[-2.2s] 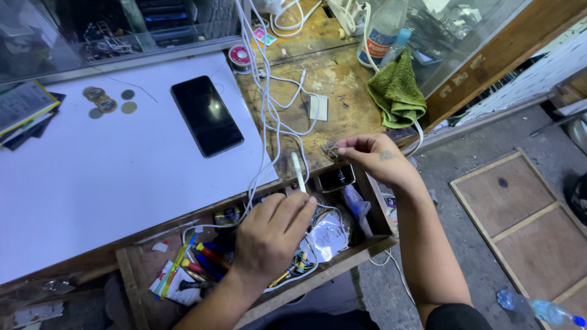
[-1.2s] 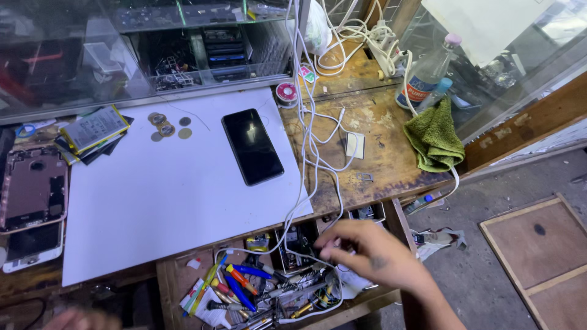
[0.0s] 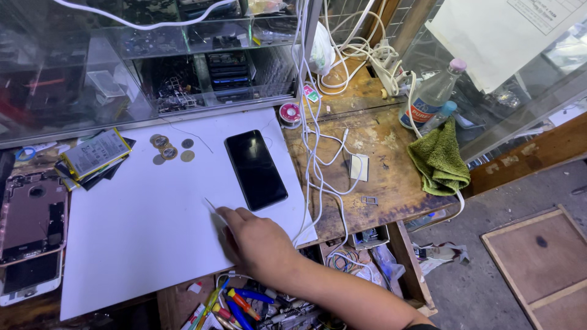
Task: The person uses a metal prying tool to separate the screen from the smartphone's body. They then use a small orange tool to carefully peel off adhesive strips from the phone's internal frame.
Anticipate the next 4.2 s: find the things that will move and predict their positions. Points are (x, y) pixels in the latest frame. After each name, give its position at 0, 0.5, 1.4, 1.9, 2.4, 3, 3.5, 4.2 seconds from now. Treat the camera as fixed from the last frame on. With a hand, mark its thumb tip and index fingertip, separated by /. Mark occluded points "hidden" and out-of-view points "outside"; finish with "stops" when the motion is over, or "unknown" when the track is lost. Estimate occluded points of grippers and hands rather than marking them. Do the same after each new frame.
black smartphone: (256, 170) (256, 170) (248, 168) (249, 168) (242, 174) (237, 177) (236, 175) (235, 171)
metal tweezers (prying tool): (220, 216) (209, 201) (179, 157) (180, 143) (167, 136) (164, 153) stops
left hand: (158, 284)/(155, 272) (159, 271)/(163, 262) (167, 145)/(182, 151) (189, 143)/(197, 137) (180, 145)/(199, 148) (194, 148)/(196, 143) (194, 143)/(190, 146) (195, 146)/(189, 147)
right hand: (225, 240)/(222, 212) (222, 220)/(213, 193) (225, 177)/(270, 150) (236, 171)/(238, 151) (236, 159)/(232, 156) (228, 157)/(219, 151) (227, 153)/(223, 151) (223, 149)/(223, 149)

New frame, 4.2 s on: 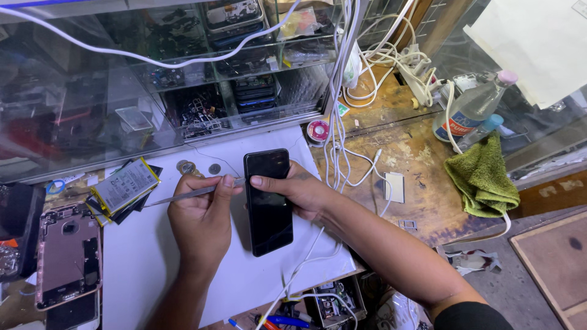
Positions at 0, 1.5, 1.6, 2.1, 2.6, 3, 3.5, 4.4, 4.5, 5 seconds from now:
black smartphone: (269, 203) (271, 202) (271, 200) (276, 198) (279, 201) (275, 197) (259, 190) (308, 168) (319, 169) (388, 176)
metal tweezers (prying tool): (194, 193) (196, 193) (197, 190) (214, 191) (201, 192) (233, 180) (214, 173) hidden hidden hidden
bunch of white charging cables: (336, 163) (336, 163) (336, 163) (336, 163) (336, 163) (336, 163) (326, 166) (345, 194) stops
left hand: (228, 181)/(221, 182) (234, 177)/(225, 181) (234, 175)/(226, 179) (246, 170)/(239, 178) (231, 179)/(234, 180) (259, 187)/(260, 189) (239, 175)/(243, 177) (180, 244)/(182, 226) (175, 273)/(171, 252) (276, 296)/(253, 260)
right hand: (256, 181)/(255, 179) (257, 182)/(255, 178) (255, 181)/(255, 178) (258, 176)/(255, 175) (264, 174)/(262, 173) (264, 166)/(265, 161) (347, 142)/(344, 145) (305, 154)/(304, 141) (312, 153)/(315, 135) (367, 162)/(346, 153)

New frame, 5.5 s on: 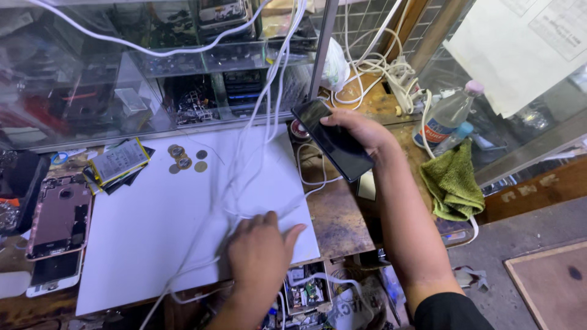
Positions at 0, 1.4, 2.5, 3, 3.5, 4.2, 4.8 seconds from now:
black smartphone: (332, 140) (292, 188) (289, 182) stops
metal tweezers (prying tool): hidden (241, 158) (232, 161) (232, 160) (229, 161) (243, 154) (236, 161)
bunch of white charging cables: (235, 192) (238, 126) stops
left hand: (302, 227)/(272, 219) (245, 151)/(262, 163) (258, 157)/(249, 154) (257, 155)/(249, 154) (257, 156)/(247, 155) (255, 152)/(258, 154) (263, 162)/(262, 157)
right hand: (325, 120)/(313, 121) (292, 161)/(275, 168) (291, 156)/(278, 158) (288, 157)/(279, 158) (283, 158)/(278, 157) (286, 156)/(277, 158) (280, 151)/(276, 153)

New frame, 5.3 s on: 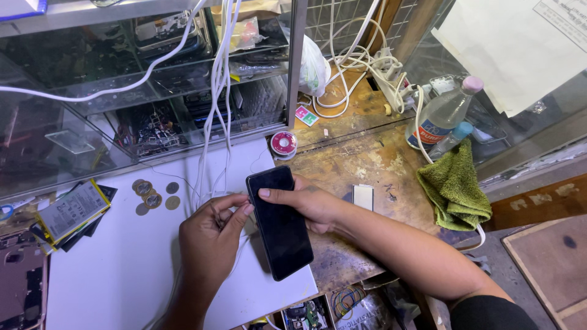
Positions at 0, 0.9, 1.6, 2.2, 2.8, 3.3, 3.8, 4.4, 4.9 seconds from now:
metal tweezers (prying tool): (220, 220) (214, 208) (216, 192) (221, 230) (235, 235) (217, 224) (200, 214) (207, 216) (207, 215)
left hand: (249, 207)/(245, 198) (247, 211)/(248, 208) (244, 202)/(248, 206) (245, 208)/(241, 194) (248, 206)/(245, 195) (238, 202)/(242, 189) (224, 206)/(237, 202) (234, 205)/(243, 201) (234, 203)/(243, 199)

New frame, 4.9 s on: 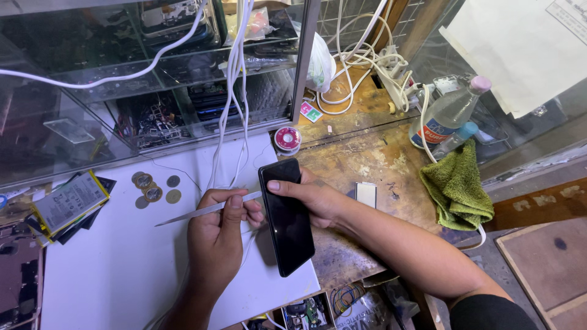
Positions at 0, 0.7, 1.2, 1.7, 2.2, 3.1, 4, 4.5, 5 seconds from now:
black smartphone: (286, 217) (285, 217) (287, 221) (286, 220) (283, 213) (285, 220) (290, 226) (289, 238) (287, 234)
metal tweezers (prying tool): (210, 209) (210, 203) (223, 197) (218, 194) (223, 184) (227, 187) (119, 255) (115, 268) (115, 268)
black SIM card tray: hidden hidden hidden hidden hidden (250, 205) (164, 249) stops
left hand: (238, 198)/(246, 194) (235, 194)/(247, 194) (234, 192)/(249, 192) (222, 187)/(242, 191) (249, 198)/(251, 194) (248, 203)/(244, 202) (115, 272)/(110, 258) (244, 231)/(243, 208) (239, 217)/(250, 210)
right hand: (272, 184)/(272, 184) (268, 186)/(268, 189) (271, 184)/(266, 188) (273, 182)/(268, 184) (266, 186)/(265, 186) (264, 191)/(263, 183) (270, 198)/(266, 197) (268, 212)/(260, 206) (266, 209)/(260, 205)

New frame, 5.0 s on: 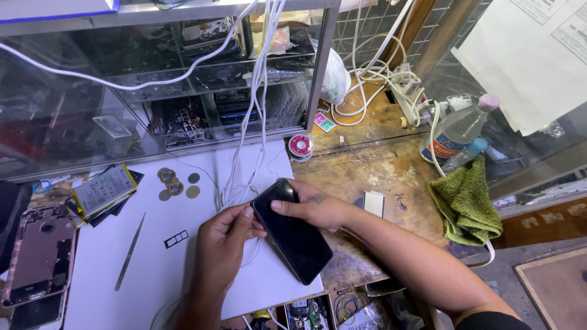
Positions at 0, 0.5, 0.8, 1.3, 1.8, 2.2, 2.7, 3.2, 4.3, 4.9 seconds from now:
black smartphone: (292, 231) (290, 229) (289, 228) (289, 228) (285, 227) (278, 224) (280, 222) (278, 232) (278, 207) (291, 207)
left hand: (248, 211)/(258, 206) (258, 218)/(264, 207) (264, 224)/(267, 206) (262, 217)/(262, 195) (247, 211)/(248, 192) (237, 214)/(243, 202) (236, 225)/(244, 219) (247, 227)/(254, 228) (234, 238)/(236, 228) (252, 239)/(257, 237)
right hand: (274, 205)/(268, 202) (276, 188)/(267, 197) (276, 186)/(267, 194) (276, 188)/(269, 194) (266, 228)/(275, 176) (266, 244)/(271, 179) (281, 247)/(263, 185) (284, 262)/(256, 205) (295, 174)/(293, 158) (295, 172)/(297, 150)

